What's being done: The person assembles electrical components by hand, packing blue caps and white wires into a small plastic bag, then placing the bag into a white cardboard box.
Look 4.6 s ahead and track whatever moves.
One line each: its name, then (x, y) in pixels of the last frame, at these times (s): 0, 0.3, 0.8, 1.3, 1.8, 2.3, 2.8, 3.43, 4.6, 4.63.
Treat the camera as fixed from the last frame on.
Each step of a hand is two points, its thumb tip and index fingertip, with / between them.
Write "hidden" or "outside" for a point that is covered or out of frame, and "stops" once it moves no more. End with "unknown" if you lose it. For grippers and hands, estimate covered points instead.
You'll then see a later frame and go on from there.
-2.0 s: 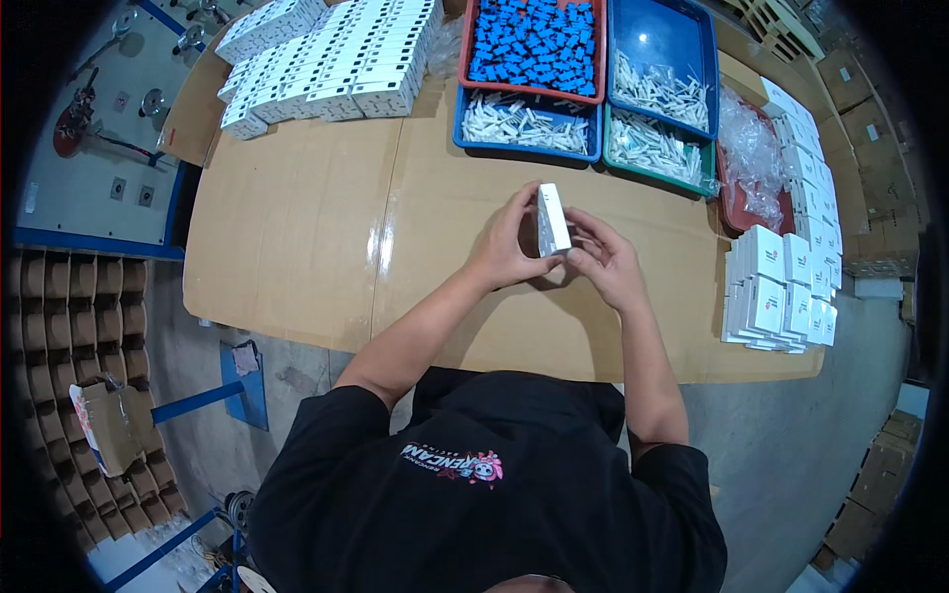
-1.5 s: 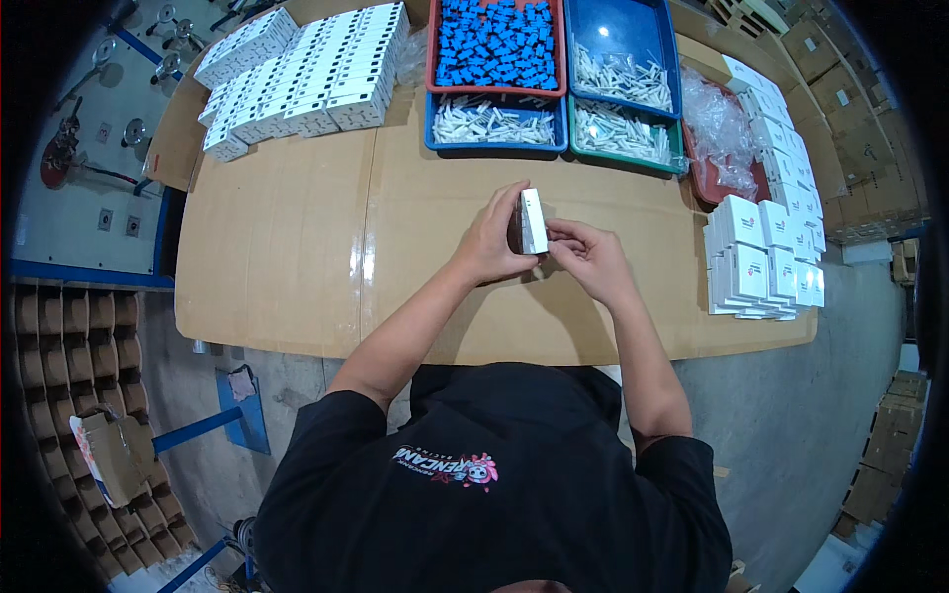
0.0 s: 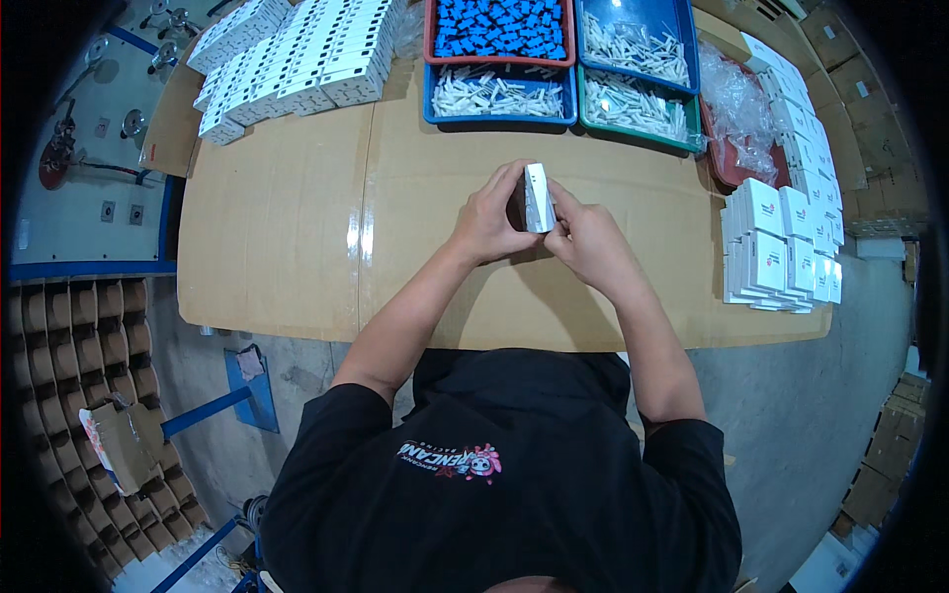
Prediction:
left hand: (544, 230)/(533, 162) (544, 231)/(533, 163) (545, 239)/(532, 166) (544, 239)/(533, 166) (546, 238)/(533, 164) (543, 239)/(529, 162) (535, 229)/(513, 157) (537, 236)/(521, 165) stops
right hand: (550, 233)/(547, 182) (550, 232)/(545, 181) (554, 175)/(545, 159) (545, 172)/(535, 166) (543, 171)/(532, 162) (544, 168)/(534, 155) (549, 216)/(542, 197) (553, 228)/(534, 205) (549, 228)/(543, 205) (549, 228)/(543, 204)

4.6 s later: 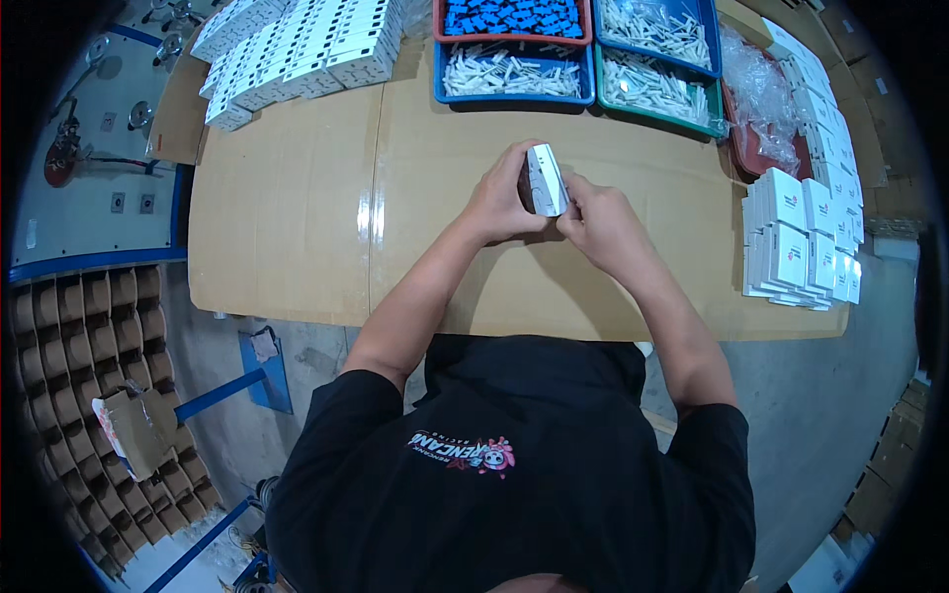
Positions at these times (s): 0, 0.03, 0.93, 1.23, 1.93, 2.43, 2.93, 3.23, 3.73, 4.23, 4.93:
white square plastic housing base: (544, 181) (543, 182) (545, 184) (545, 184) (540, 166) (552, 182) (549, 196) (552, 199) stops
left hand: (548, 216)/(539, 145) (548, 216)/(539, 145) (551, 219)/(540, 145) (551, 219)/(539, 145) (515, 146)/(553, 158) (563, 237)/(544, 137) (567, 245)/(555, 158) (566, 242)/(553, 162) (566, 247)/(553, 164) stops
right hand: (564, 213)/(559, 189) (565, 213)/(558, 188) (547, 158)/(539, 146) (550, 155)/(541, 142) (530, 212)/(557, 127) (550, 181)/(565, 145) (563, 185)/(557, 166) (578, 170)/(568, 162) (575, 172)/(560, 166) (578, 178)/(561, 172) (579, 183)/(567, 174)

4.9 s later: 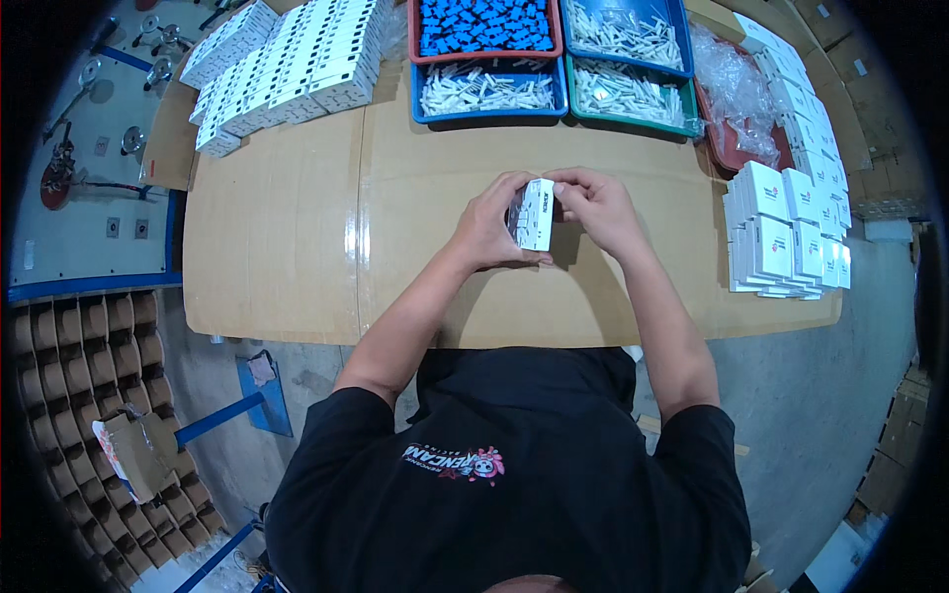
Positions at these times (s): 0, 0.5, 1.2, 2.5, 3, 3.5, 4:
white square plastic housing base: (534, 215) (535, 210) (531, 209) (536, 214) (533, 217) (532, 212) (524, 190)
white square cover plate: hidden hidden hidden hidden hidden (562, 225) (553, 202)
left hand: (549, 259)/(536, 180) (552, 257)/(533, 177) (550, 251)/(529, 175) (552, 258)/(537, 179) (549, 260)/(535, 180) (552, 259)/(536, 181) (549, 234)/(519, 159)
right hand: (559, 192)/(546, 185) (553, 238)/(544, 198) (553, 238)/(535, 195) (558, 185)/(547, 178) (555, 188)/(538, 183) (572, 198)/(556, 194) (555, 203)/(557, 173)

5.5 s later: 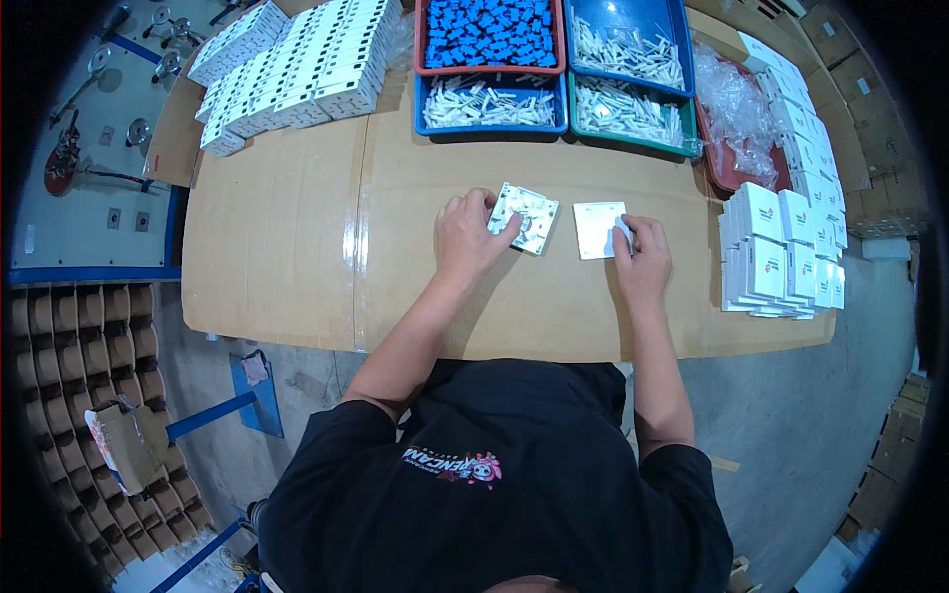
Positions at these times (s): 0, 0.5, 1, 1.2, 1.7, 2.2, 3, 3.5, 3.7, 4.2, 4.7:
white square plastic housing base: (523, 218) (524, 222) (523, 220) (526, 222) (524, 223) (524, 221) (532, 219) (532, 219) (536, 220) (530, 218) (502, 271)
white square cover plate: (599, 230) (581, 231) (576, 234) (579, 234) (577, 235) (577, 234) (572, 252) stops
small clear plastic bag of screws: (692, 147) (692, 147) (692, 147) (692, 147) (692, 147) (692, 147) (692, 147) (691, 148) (692, 149) (572, 185) (553, 203)
left hand: (515, 218)/(492, 205) (526, 223)/(497, 194) (517, 218)/(494, 191) (517, 218)/(497, 193) (510, 219)/(497, 196) (511, 216)/(496, 191) (494, 212)/(478, 183) (493, 210)/(478, 183) (494, 211)/(482, 185) (518, 210)/(515, 181) (537, 220)/(539, 196)
right hand: (618, 232)/(624, 221) (600, 241)/(604, 232) (597, 242)/(598, 233) (598, 242)/(599, 233) (597, 242)/(598, 233) (598, 241)/(600, 232) (656, 193)/(656, 190) (696, 161)/(695, 142) (696, 157)/(696, 146) (580, 196)/(579, 190) (562, 219)/(560, 211)

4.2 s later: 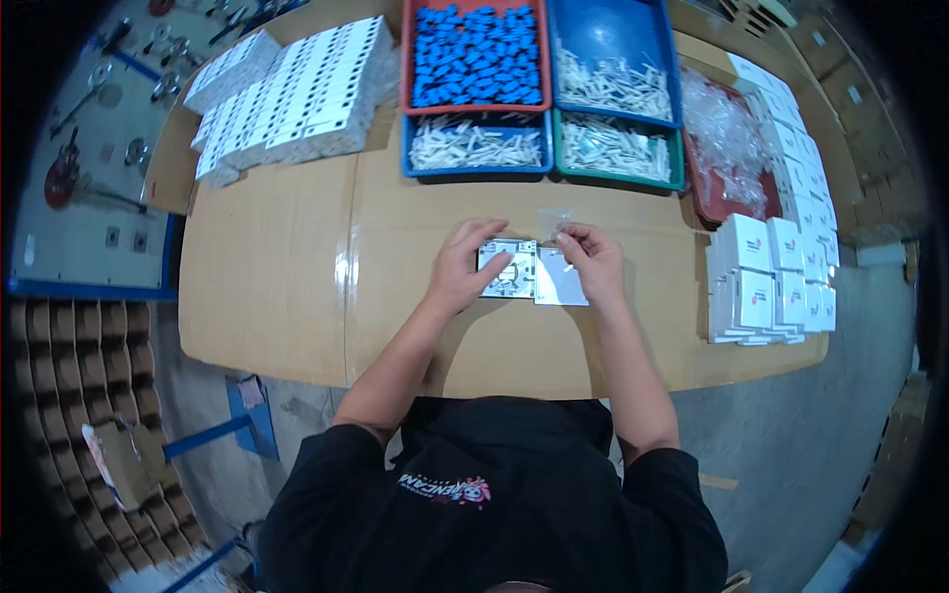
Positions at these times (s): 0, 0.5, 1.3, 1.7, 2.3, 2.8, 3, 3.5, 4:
white square plastic housing base: (507, 268) (482, 322) stops
small clear plastic bag of screws: (555, 224) (535, 244) (522, 238) (520, 244) (511, 245) (502, 241) (500, 241) (497, 235) (507, 233)
left hand: (501, 251)/(497, 222) (519, 261)/(522, 236) (522, 238)/(523, 234) (521, 247)/(523, 240) (510, 248)/(523, 229) (509, 251)/(518, 230) (511, 250)/(518, 229) (510, 243)/(514, 227) (501, 228)/(510, 213)
right hand: (563, 234)/(562, 227) (545, 258)/(543, 249) (538, 247)/(543, 232) (529, 255)/(531, 240) (521, 256)/(521, 244) (520, 257)/(519, 245) (517, 259)/(518, 248) (514, 261)/(516, 244) (521, 248)/(525, 230)

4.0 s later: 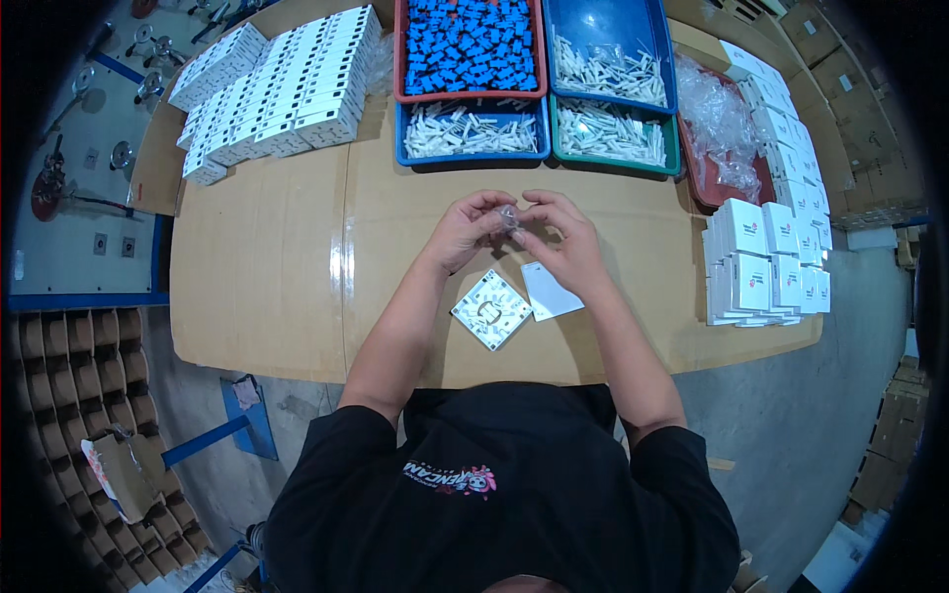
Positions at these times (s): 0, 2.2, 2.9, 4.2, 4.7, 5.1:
left hand: (502, 215)/(510, 199) (490, 189)/(514, 197) (492, 197)/(509, 199) (502, 208)/(502, 200) (499, 202)/(506, 195) (510, 216)/(517, 212)
right hand: (523, 235)/(527, 217) (515, 203)/(517, 195) (525, 216)/(531, 208) (529, 224)/(536, 216) (526, 235)/(535, 224) (516, 234)/(517, 222)

